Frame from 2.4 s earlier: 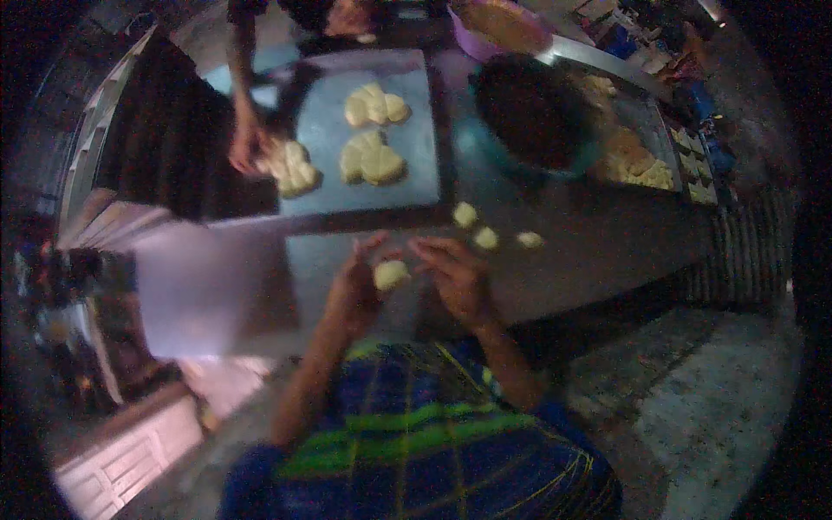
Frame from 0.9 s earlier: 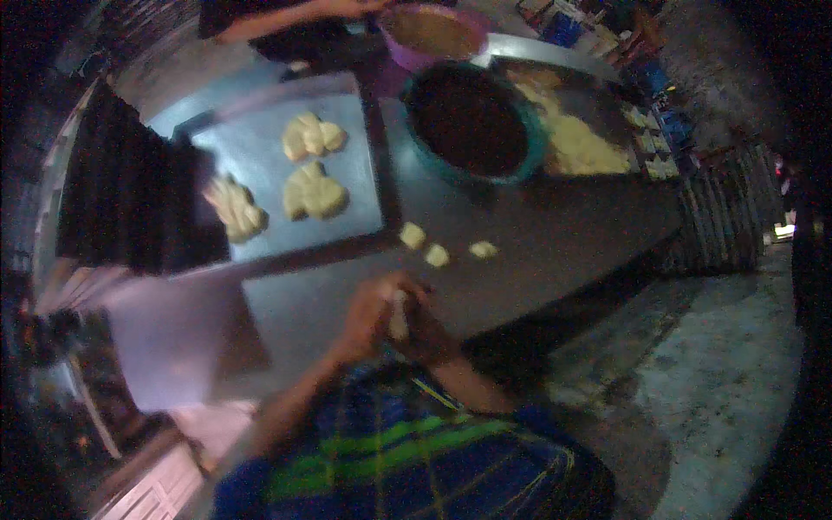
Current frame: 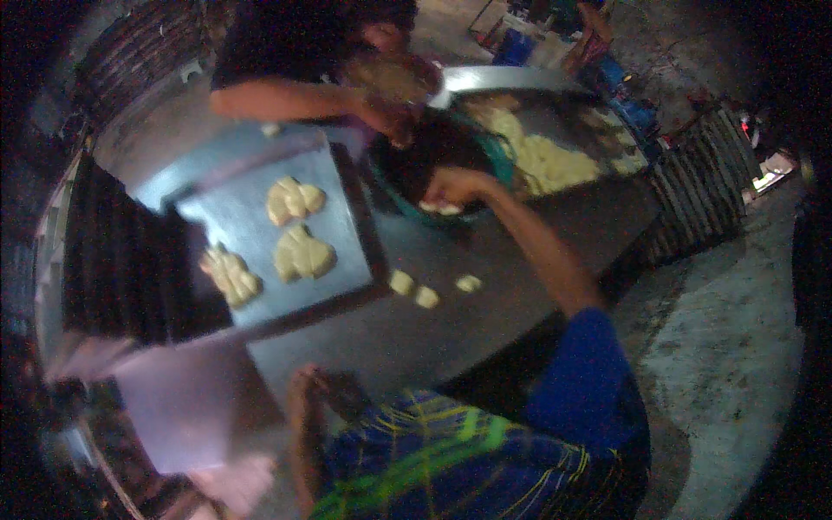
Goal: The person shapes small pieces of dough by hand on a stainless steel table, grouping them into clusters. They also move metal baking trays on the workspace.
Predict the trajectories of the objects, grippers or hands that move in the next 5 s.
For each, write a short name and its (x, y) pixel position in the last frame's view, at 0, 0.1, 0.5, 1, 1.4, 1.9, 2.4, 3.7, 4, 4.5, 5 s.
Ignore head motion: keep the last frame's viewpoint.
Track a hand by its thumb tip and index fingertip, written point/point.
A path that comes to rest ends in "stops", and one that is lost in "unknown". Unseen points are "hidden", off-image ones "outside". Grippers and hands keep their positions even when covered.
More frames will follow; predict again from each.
small dough piece: (445, 208) (443, 207) (440, 212) (468, 230) (390, 302) (364, 327) (380, 355) (362, 335) (365, 342) (373, 354) (352, 347)
left hand: (309, 375)/(314, 369) (311, 372)/(316, 366) (312, 358)/(317, 355) (315, 358)/(329, 360) (350, 338)/(377, 327) (337, 337)/(344, 324) (355, 371)/(361, 358) (341, 350)/(350, 340) (347, 361)/(353, 351) (346, 360)/(329, 341) (322, 370)/(292, 338)
right hand: (443, 207)/(426, 204) (443, 207)/(426, 204) (439, 211)/(428, 208) (478, 232)/(461, 228) (396, 327)/(385, 276) (382, 356)/(373, 342) (388, 356)/(379, 347) (364, 358)/(351, 353) (353, 356)/(352, 339) (363, 359)/(365, 349) (362, 364)/(349, 352)

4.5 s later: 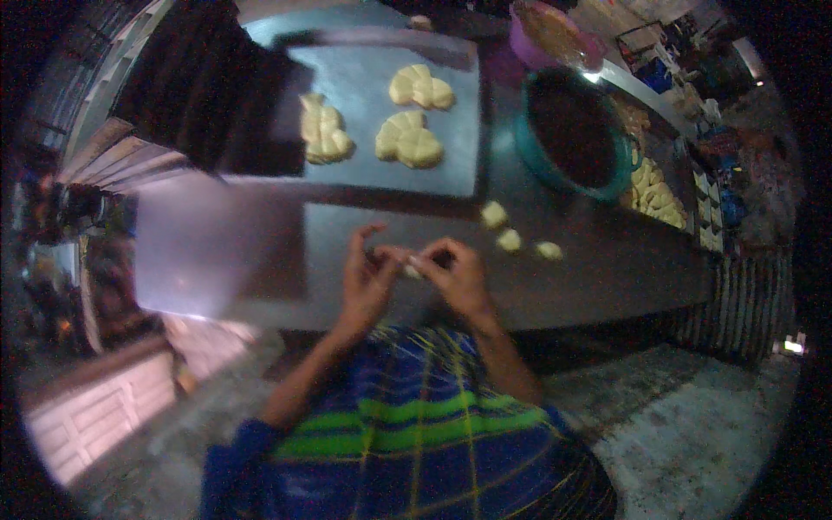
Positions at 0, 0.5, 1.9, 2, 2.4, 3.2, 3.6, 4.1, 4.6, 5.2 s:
small dough piece: (412, 268) (395, 252) (389, 261) (389, 261) (389, 261) hidden hidden hidden hidden hidden
small dough piece: (493, 214) (493, 214) (485, 242) (522, 227) (573, 155) (548, 172) (469, 217) (434, 218) (426, 230) (436, 246)
left hand: (402, 255)/(391, 228) (373, 252)/(355, 207) (499, 242)/(506, 232) (472, 236)/(485, 227) (384, 231)/(388, 233) (416, 236)/(422, 236) (436, 223)/(456, 228) (428, 220)/(429, 218) (421, 233)/(425, 226) (418, 231)/(427, 238)
right hand: (416, 263)/(421, 254) (410, 268)/(406, 248) (492, 255)/(483, 240) (530, 234)/(526, 218) (578, 166)/(572, 157) (548, 172)/(538, 156) (482, 222)/(482, 189) (456, 247)/(448, 226) (442, 262)/(434, 235) (462, 251)/(451, 233)

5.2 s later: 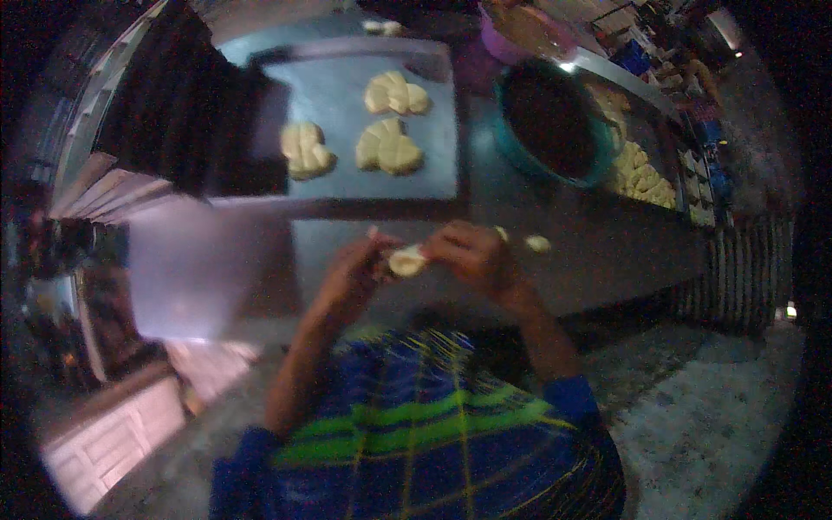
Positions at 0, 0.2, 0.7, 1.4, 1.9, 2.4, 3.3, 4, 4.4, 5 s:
small dough piece: (407, 260) (396, 248) (395, 245) (397, 249) (394, 255) (374, 267) stops
small dough piece: (502, 234) (502, 234) (502, 234) (502, 234) (502, 234) (502, 234) (502, 234) (492, 251) (483, 264) (535, 157)
left hand: (389, 246)/(400, 251) (382, 241)/(396, 240) (381, 246)/(390, 232) (389, 246)/(396, 241) (392, 263)/(391, 259) (374, 262)/(366, 232) (373, 273)/(375, 253) (483, 262)/(479, 247) (472, 253)/(491, 251) (344, 245)/(349, 245)
right hand: (435, 264)/(421, 247) (415, 260)/(402, 232) (405, 247)/(406, 232) (409, 264)/(402, 248) (400, 259)/(400, 251) (392, 264)/(394, 245) (443, 262)/(442, 247) (445, 280)/(438, 256) (499, 265)/(491, 239) (533, 158)/(525, 153)

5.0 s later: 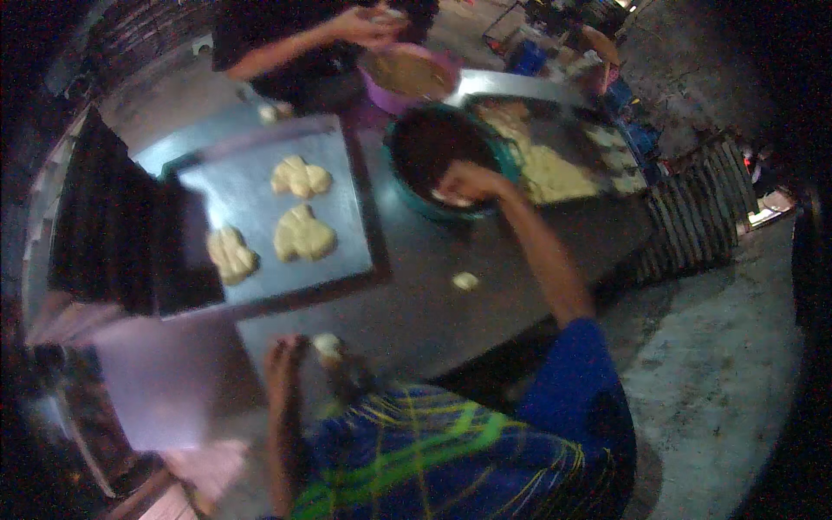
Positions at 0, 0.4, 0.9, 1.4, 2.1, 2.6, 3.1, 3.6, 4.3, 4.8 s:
small dough piece: (451, 199) (462, 207) (384, 266) (352, 294) (354, 330) (331, 320) (332, 315) (337, 320) (348, 325) (334, 330)
left hand: (292, 341)/(298, 339) (297, 343)/(302, 341) (346, 301)/(368, 296) (316, 295)/(339, 289) (342, 332)/(343, 323) (315, 317)/(325, 308) (325, 327)/(324, 312) (326, 321)/(331, 313) (341, 329)/(335, 322) (328, 338)/(310, 300)
right hand: (450, 200)/(441, 197) (455, 208)/(446, 206) (388, 268)/(381, 239) (371, 298)/(367, 272) (364, 327)/(351, 311) (335, 336)/(321, 317) (338, 322)/(339, 314) (348, 333)/(337, 320) (350, 320)/(355, 318) (344, 332)/(340, 317)

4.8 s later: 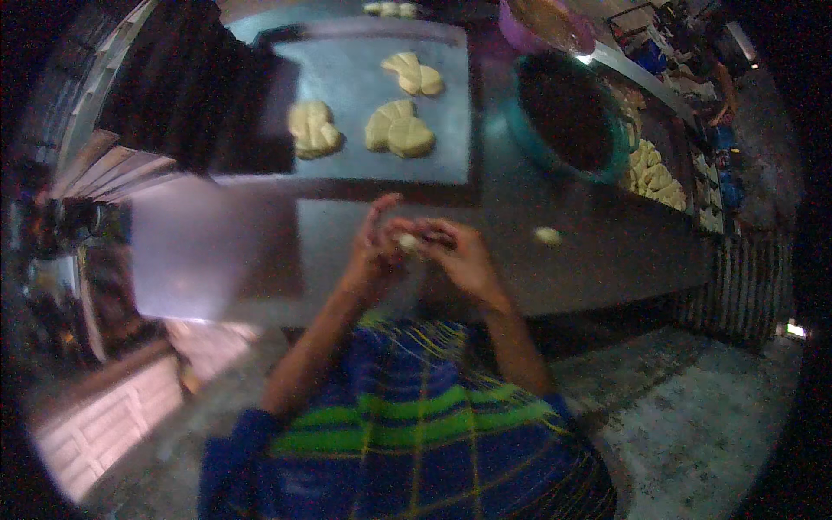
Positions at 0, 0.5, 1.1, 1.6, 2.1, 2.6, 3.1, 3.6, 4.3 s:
small dough piece: (547, 235) (547, 235) (541, 244) (541, 226) (540, 195) (552, 153) (558, 160) (451, 191) (432, 198)
left hand: (403, 247)/(394, 201) (315, 235)/(309, 211) (333, 238)/(328, 221) (476, 264)/(484, 243) (439, 248)/(440, 223) (348, 237)/(350, 233) (352, 236)/(355, 234) (417, 208)/(441, 208) (429, 211)/(422, 196)
right hand: (419, 247)/(419, 231) (418, 271)/(407, 252) (549, 247)/(540, 235) (443, 283)/(436, 262) (544, 206)/(542, 182) (550, 155)/(541, 149) (559, 163)/(546, 155) (460, 201)/(462, 155) (447, 234)/(443, 210)

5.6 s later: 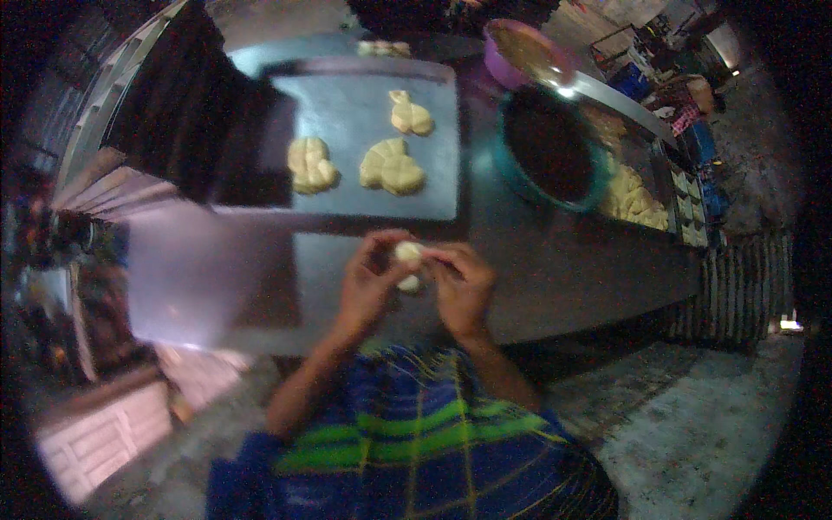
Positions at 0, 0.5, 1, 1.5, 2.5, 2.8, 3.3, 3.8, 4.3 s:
small dough piece: (408, 252) (413, 266) (411, 283) stops
small dough piece: hidden hidden hidden hidden (421, 169) (420, 163) (513, 247) (519, 270) (519, 270)
segmented dough lump: (391, 168) (391, 168) (391, 168) (391, 168) (400, 150) (401, 139) (400, 153) (399, 155) (409, 170)
left hand: (409, 260)/(408, 242) (403, 268)/(409, 266) (408, 285)/(406, 271) (394, 290)/(389, 247) (397, 187)/(403, 161) (406, 172)/(413, 149) (392, 181)/(399, 151) (388, 175)/(396, 147) (375, 179)/(387, 157)
right hand: (422, 265)/(426, 247) (418, 274)/(424, 255) (422, 281)/(424, 279) (421, 300)/(420, 289) (434, 190)/(432, 160) (417, 171)/(421, 156) (505, 264)/(514, 236) (432, 190)/(445, 172) (426, 200)/(426, 189)

